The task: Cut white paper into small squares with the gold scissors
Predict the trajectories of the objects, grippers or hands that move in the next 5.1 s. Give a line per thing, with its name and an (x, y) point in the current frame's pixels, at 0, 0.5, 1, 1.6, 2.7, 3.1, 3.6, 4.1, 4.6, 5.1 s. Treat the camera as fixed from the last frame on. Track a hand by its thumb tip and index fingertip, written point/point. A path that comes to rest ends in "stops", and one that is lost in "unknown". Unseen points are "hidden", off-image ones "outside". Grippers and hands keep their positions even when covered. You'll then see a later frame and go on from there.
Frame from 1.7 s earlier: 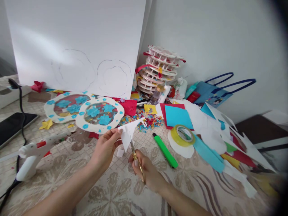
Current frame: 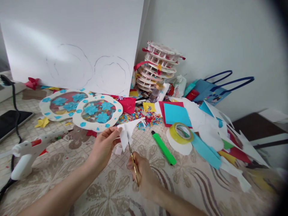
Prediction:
gold scissors: (132, 157) (133, 157) (134, 157) (135, 158) (135, 156) (135, 158) (133, 156) (131, 150) stops
right hand: (126, 164)/(129, 168) (126, 161)/(130, 169) (132, 161)/(131, 169) (132, 163)/(132, 170) (135, 165)/(132, 169) (135, 167)/(131, 170) (131, 160)/(129, 166) (128, 151)/(127, 159) (126, 152)/(129, 161) (131, 151)/(130, 162)

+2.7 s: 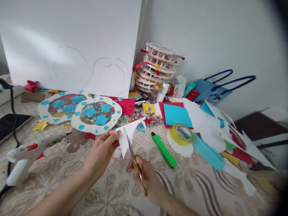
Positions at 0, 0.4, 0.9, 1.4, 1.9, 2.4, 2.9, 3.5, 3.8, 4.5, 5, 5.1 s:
gold scissors: (134, 160) (134, 162) (132, 159) (130, 154) (130, 153) (131, 152) (131, 154) (131, 154) (131, 153) (132, 157) (134, 153) (135, 153)
white paper piece: (124, 139) (123, 138) (122, 136) (121, 136) (121, 137) (122, 138) (123, 139) (123, 139) (123, 139) (123, 139) (128, 143) (128, 143)
left hand: (121, 132)/(119, 134) (118, 129)/(116, 133) (117, 129)/(115, 133) (117, 129)/(116, 133) (118, 130)/(116, 134) (119, 130)/(118, 135) (120, 132)/(118, 136) (120, 132)/(119, 135) (121, 132)/(120, 135) (119, 131)/(119, 134) (124, 135)/(122, 140) (124, 136)/(122, 140)
right hand: (133, 170)/(131, 174) (134, 172)/(130, 175) (129, 164)/(128, 170) (127, 155)/(125, 163) (124, 156)/(128, 165) (129, 154)/(129, 165) (125, 158)/(131, 167) (123, 157)/(129, 166) (129, 156)/(129, 166) (128, 161)/(133, 170) (132, 155)/(133, 167) (131, 155)/(134, 167)

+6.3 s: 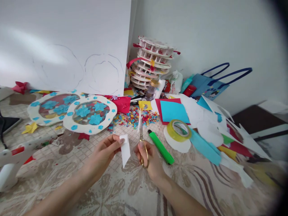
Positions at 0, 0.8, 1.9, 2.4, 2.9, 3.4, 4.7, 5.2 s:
gold scissors: (142, 140) (151, 139) (142, 141) (143, 145) stops
white paper piece: (125, 150) (127, 152) (127, 155) (132, 159) (134, 180) (135, 186) (137, 183) (137, 183)
white paper scrap: (140, 121) (158, 135) stops
green utility knife: (161, 148) (161, 148) (161, 148) (161, 148) (161, 148) (161, 148) (167, 153) (163, 166)
left hand: (124, 140)/(121, 144) (126, 143)/(124, 146) (128, 144)/(125, 147) (131, 148)/(129, 153) (124, 174)/(124, 167) (114, 208)/(132, 192) (110, 205)/(132, 192) (109, 205)/(133, 192)
right hand: (139, 142)/(137, 155) (160, 136)/(143, 140) (141, 145)/(146, 147) (140, 147)/(139, 145) (132, 173)/(131, 167) (134, 179)/(128, 178) (168, 157)/(161, 147) (166, 170)/(157, 156)

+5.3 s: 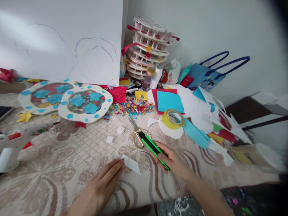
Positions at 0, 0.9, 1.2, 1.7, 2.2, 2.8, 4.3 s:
green utility knife: (154, 151) (167, 150) (174, 149) (150, 149) (148, 148) (150, 154) (150, 160)
right hand: (157, 154)/(150, 143) (176, 166)/(163, 148) (176, 155)/(172, 152) (157, 152)/(148, 146) (146, 155)/(143, 146) (140, 161)/(135, 152) (139, 164)/(129, 155)

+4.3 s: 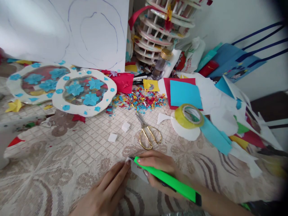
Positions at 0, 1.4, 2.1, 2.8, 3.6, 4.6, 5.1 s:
green utility knife: (166, 180) (166, 179) (163, 164) (169, 174) (166, 187) (174, 190) (179, 198)
right hand: (148, 174)/(136, 165) (147, 171)/(138, 163) (163, 168)/(146, 155) (149, 169)/(142, 161) (144, 174)/(135, 163) (153, 177)/(142, 167) (160, 184)/(149, 173)

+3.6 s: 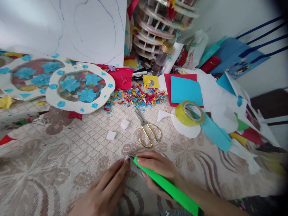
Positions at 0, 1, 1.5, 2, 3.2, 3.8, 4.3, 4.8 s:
green utility knife: (166, 186) (175, 190) (180, 197) (190, 201) (167, 181) (182, 193) (195, 195) (167, 179)
right hand: (144, 173)/(135, 162) (153, 176)/(142, 166) (160, 183)/(149, 172) (172, 189)/(162, 179) (145, 170)/(136, 162) (161, 182)/(151, 172) (167, 180)/(161, 171) (146, 171)/(138, 161)

